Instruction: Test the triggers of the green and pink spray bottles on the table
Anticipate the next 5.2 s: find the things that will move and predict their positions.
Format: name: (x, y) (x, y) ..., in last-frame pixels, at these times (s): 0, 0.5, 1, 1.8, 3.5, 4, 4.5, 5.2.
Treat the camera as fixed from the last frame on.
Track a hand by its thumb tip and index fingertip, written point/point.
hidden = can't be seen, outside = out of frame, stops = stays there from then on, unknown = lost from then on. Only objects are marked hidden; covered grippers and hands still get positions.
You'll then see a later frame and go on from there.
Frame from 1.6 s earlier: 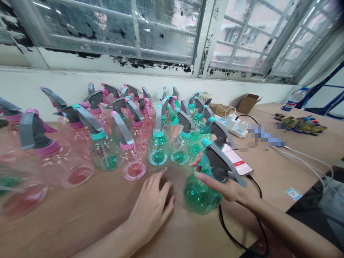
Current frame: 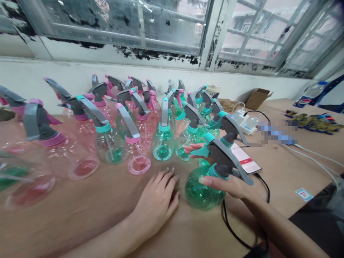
green spray bottle: (209, 178) (210, 180) (211, 181) (207, 191) (78, 193) stops
right hand: (197, 179)/(186, 152) (203, 181)/(189, 156) (200, 184)/(187, 158) (191, 182)/(184, 152) (115, 230)/(130, 157) (160, 191)/(168, 158) (170, 171)/(174, 157) (169, 156)/(172, 139)

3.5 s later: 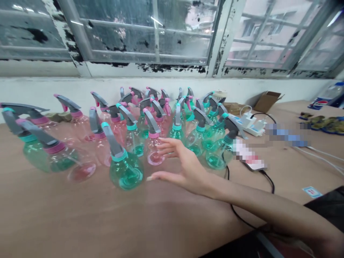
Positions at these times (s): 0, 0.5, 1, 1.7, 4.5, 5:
large green spray bottle: (220, 148) (220, 148) (220, 148) (220, 148) hidden (208, 133)
right hand: (152, 183)/(158, 141) (177, 168)/(182, 146) (183, 157)/(186, 148) (182, 148)/(185, 134) unknown

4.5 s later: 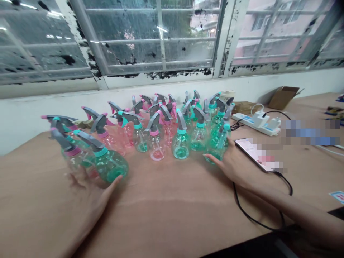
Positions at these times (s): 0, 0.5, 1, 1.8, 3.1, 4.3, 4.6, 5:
green spray bottle: hidden hidden (105, 153) (103, 148) (106, 136) stops
pink spray bottle: (156, 141) (156, 141) (156, 141) (156, 141) (156, 141) (176, 154) (188, 158) (191, 156)
large green spray bottle: hidden hidden (66, 149) (57, 149) (60, 147) stops
pink spray bottle: hidden hidden (82, 152) (80, 147) (87, 136) stops

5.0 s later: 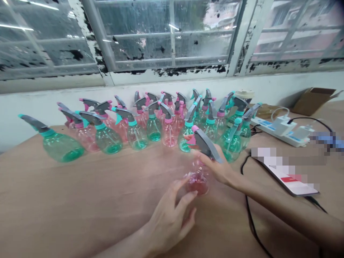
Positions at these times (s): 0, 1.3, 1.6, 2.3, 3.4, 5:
pink spray bottle: (199, 170) (200, 184) (198, 183) (176, 184) hidden (170, 175)
left hand: (187, 206)/(195, 193) (198, 186)/(191, 151) (216, 202)/(200, 151) (180, 169)/(178, 148) unknown
right hand: (192, 156)/(189, 143) (189, 200)/(190, 154) (179, 212)/(191, 151) (180, 219)/(173, 167) unknown

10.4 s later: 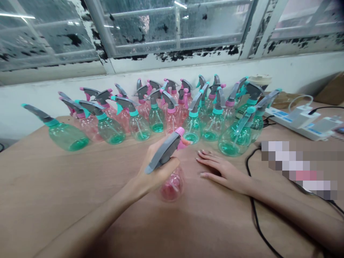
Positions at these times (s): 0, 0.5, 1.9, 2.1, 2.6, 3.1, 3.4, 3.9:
pink spray bottle: (170, 174) (171, 174) (150, 136) stops
green spray bottle: (192, 124) (192, 124) (192, 124) (192, 124) (193, 126) (182, 163) (186, 165) (185, 166)
left hand: (175, 161)/(188, 149) (176, 160)/(188, 141) (133, 132)/(113, 115) (170, 149)/(166, 139) (198, 122)/(189, 117) (188, 157)/(177, 138) (197, 144)/(192, 125) (192, 148)/(199, 141)

